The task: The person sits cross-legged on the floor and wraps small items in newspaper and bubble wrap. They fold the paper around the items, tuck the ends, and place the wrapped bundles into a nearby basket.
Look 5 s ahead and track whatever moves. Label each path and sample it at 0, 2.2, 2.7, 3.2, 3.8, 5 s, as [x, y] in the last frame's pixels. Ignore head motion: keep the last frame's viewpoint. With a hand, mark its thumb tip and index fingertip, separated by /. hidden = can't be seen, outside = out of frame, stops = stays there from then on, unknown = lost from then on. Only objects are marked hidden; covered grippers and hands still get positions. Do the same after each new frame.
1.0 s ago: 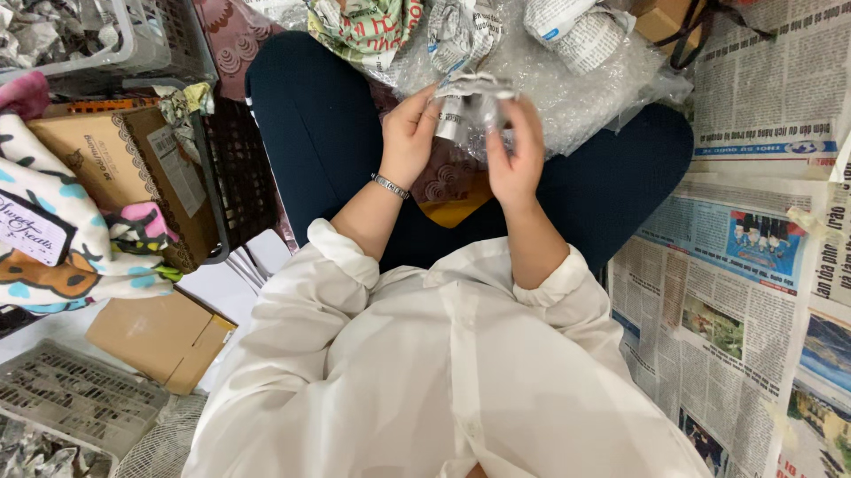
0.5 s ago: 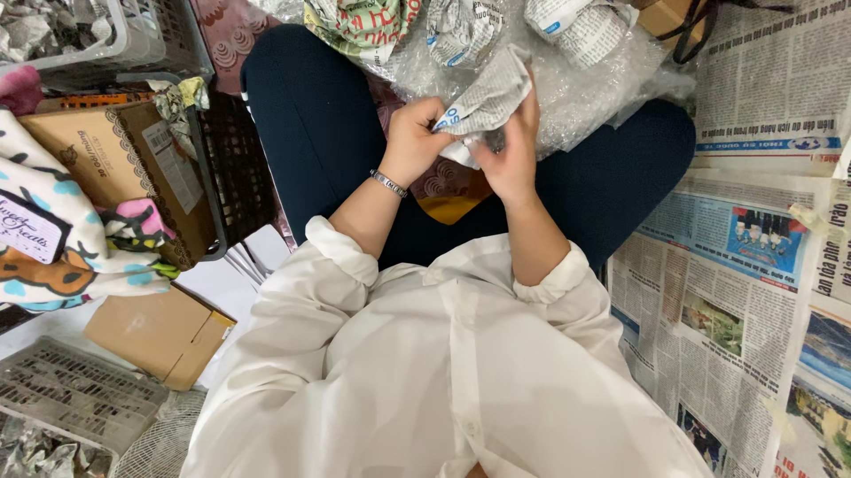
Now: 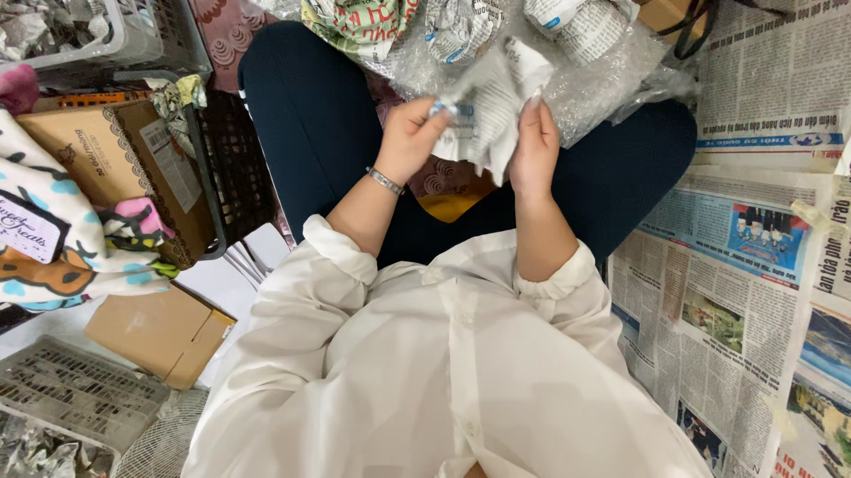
newspaper sheet with blue headline: [489, 109] [523, 64] [518, 77] [510, 73] [497, 79] [496, 75]
right hand: [537, 101]/[517, 87] [560, 47]/[555, 41] [553, 54]/[553, 50] [546, 49]/[543, 49] [536, 56]/[535, 59] [532, 52]/[534, 56]

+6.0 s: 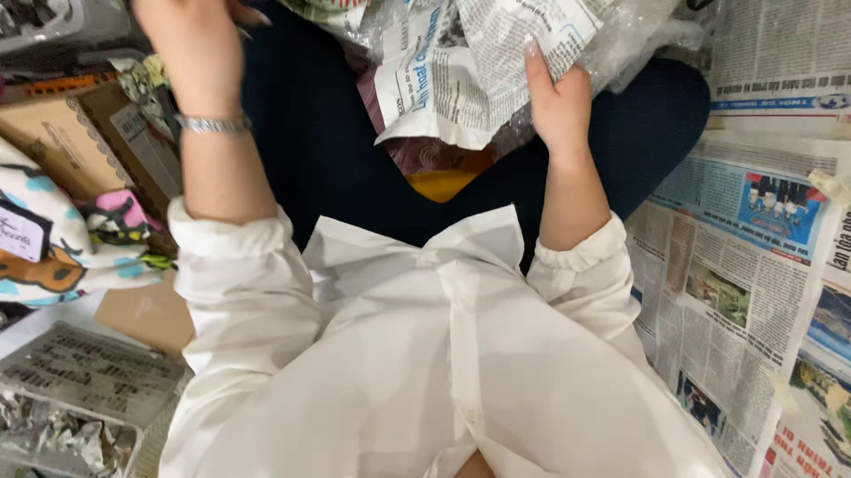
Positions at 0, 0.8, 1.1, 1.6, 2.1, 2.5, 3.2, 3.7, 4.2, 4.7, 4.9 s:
newspaper sheet with blue headline: [472, 66] [539, 66] [548, 64] [477, 72] [480, 63] [479, 68] [476, 60] [482, 56] [495, 57] [463, 63] [472, 45]
small cream ceramic cup: outside [484, 59] [495, 60] [458, 83] hidden hidden hidden hidden hidden hidden hidden
left hand: outside [465, 69]/[467, 92] [474, 72]/[465, 96] [449, 55]/[457, 83] [472, 68]/[460, 85] [469, 56]/[455, 62] [486, 119]/[442, 107] [474, 124]/[473, 119] [499, 64]/[492, 56] [476, 116]/[494, 83] [474, 98]/[487, 78]
right hand: [530, 54]/[524, 53] [596, 52]/[558, 73] [584, 65]/[557, 88] [469, 126]/[479, 66] [553, 94]/[525, 65] [524, 105]/[504, 81] [517, 107]/[512, 83] [504, 91]/[514, 71] [503, 111]/[514, 80] [508, 77]/[518, 73] [517, 89]/[521, 71]

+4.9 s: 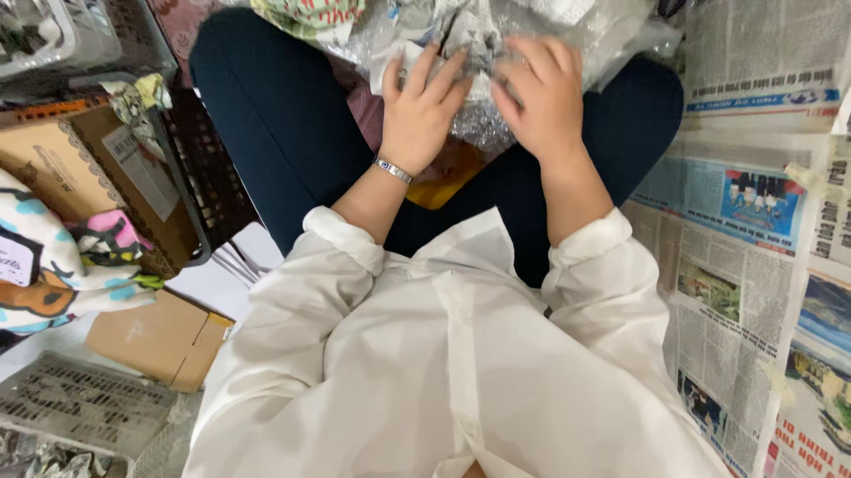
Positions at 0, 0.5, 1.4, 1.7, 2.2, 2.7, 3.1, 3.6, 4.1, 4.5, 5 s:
newspaper sheet with blue headline: [452, 46] [453, 54] [464, 52] [464, 65] [434, 70] [453, 108] [459, 128] [468, 128] [478, 116] [471, 121] [448, 120]
left hand: [456, 98]/[469, 78] [463, 110]/[455, 61] [467, 108]/[456, 47] [459, 96]/[458, 53] [436, 100]/[403, 29] [447, 123]/[445, 63] [444, 127]/[454, 65] [458, 140]/[466, 77] [496, 168]/[477, 78] [491, 158]/[475, 85] [444, 114]/[456, 76]
right hand: [498, 87]/[500, 69] [485, 96]/[486, 80] [488, 109]/[485, 99] [480, 116]/[476, 110] [447, 141]/[461, 114] [484, 98]/[476, 67] [461, 117]/[465, 86] [469, 131]/[462, 92] [485, 95]/[481, 76] [475, 104]/[475, 80] [452, 159]/[470, 127]

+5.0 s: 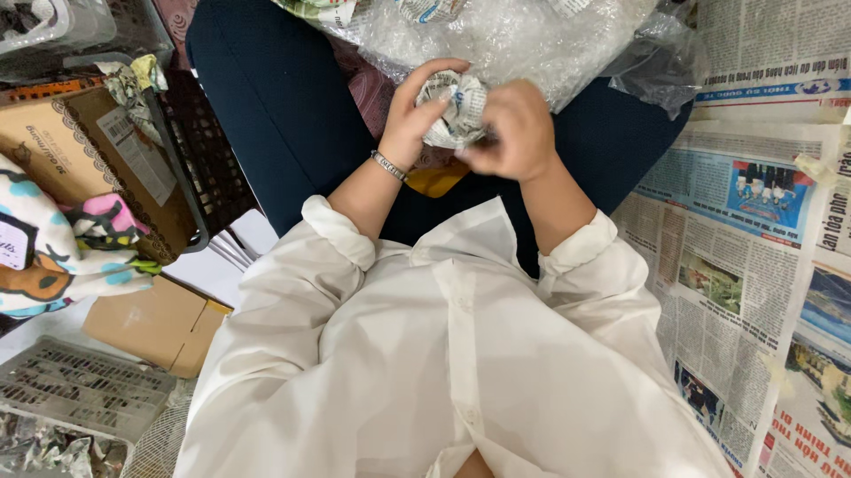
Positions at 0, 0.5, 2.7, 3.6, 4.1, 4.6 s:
newspaper sheet with blue headline: [452, 109] [447, 136] outside stops
left hand: [447, 104]/[460, 66] [469, 115]/[480, 107] unknown
right hand: [455, 149]/[474, 117] [427, 175]/[422, 146] [443, 72]/[433, 53] outside outside outside

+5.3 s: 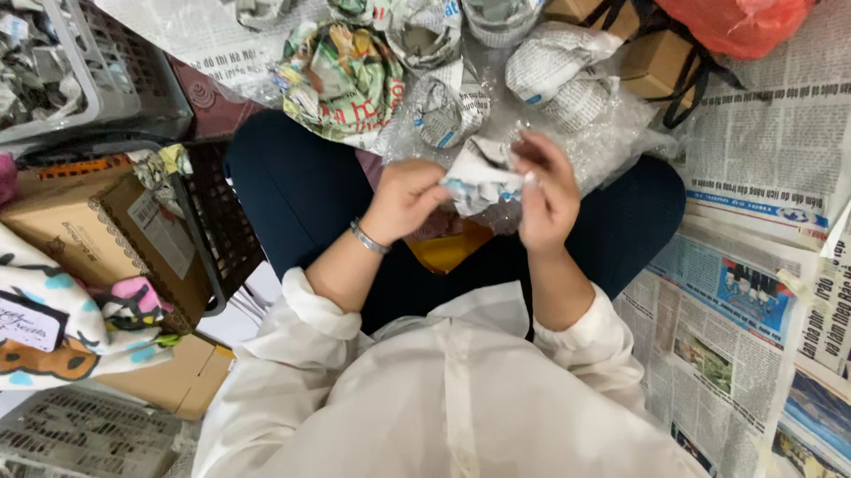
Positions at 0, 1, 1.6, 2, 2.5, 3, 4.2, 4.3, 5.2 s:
newspaper sheet with light blue box: [481, 177] [459, 169] [454, 169] [451, 152] [454, 167] [477, 162] [441, 120] [498, 92] [540, 101]
left hand: [458, 188]/[445, 187] [460, 182]/[448, 127] [426, 143]/[443, 132] [407, 145]/[427, 125] [426, 153]/[416, 149] [426, 152]/[437, 145] [434, 185]/[437, 131] [413, 148]/[418, 123] [189, 48]/[211, 51]
right hand: [529, 175]/[513, 163] [477, 185]/[493, 177] [465, 199]/[487, 153] [499, 171]/[517, 129] [471, 187]/[486, 144] [505, 163]/[505, 126] [515, 183]/[526, 136] [557, 154]/[566, 112] [605, 129]/[612, 108]

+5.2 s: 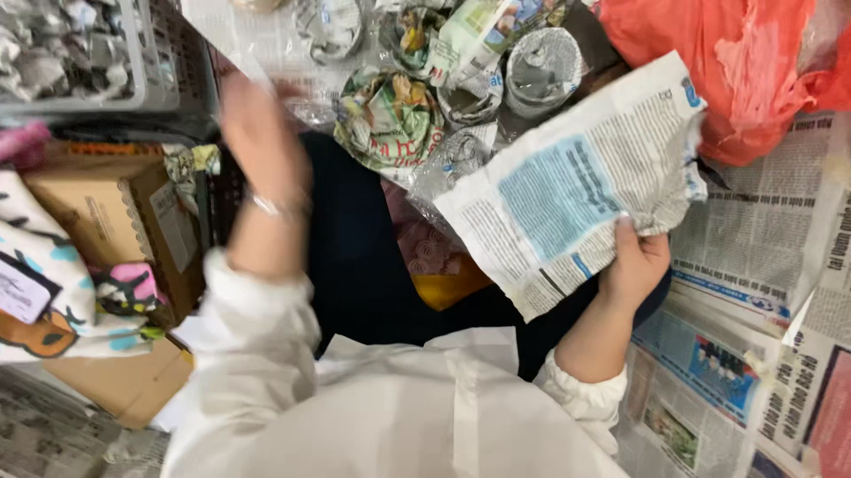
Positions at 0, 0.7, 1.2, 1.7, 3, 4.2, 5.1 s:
newspaper sheet with light blue box: [572, 186] [570, 199] [603, 248] [578, 278] [537, 271] [542, 274] [551, 278]
brown ceramic cup with white interior: [259, 4] [251, 102] [572, 251] [553, 245] hidden hidden hidden
left hand: [295, 93]/[307, 97] [290, 139]/[269, 134] [554, 281]/[543, 263] [535, 280]/[530, 253] [524, 292]/[540, 230] [548, 257]/[544, 246] [527, 297]/[532, 287]
right hand: [626, 221]/[633, 204] [611, 241]/[612, 234] [583, 273]/[576, 270] [613, 277]/[613, 265] [530, 290]/[542, 256] [562, 296]/[566, 274] [553, 277]/[561, 271]

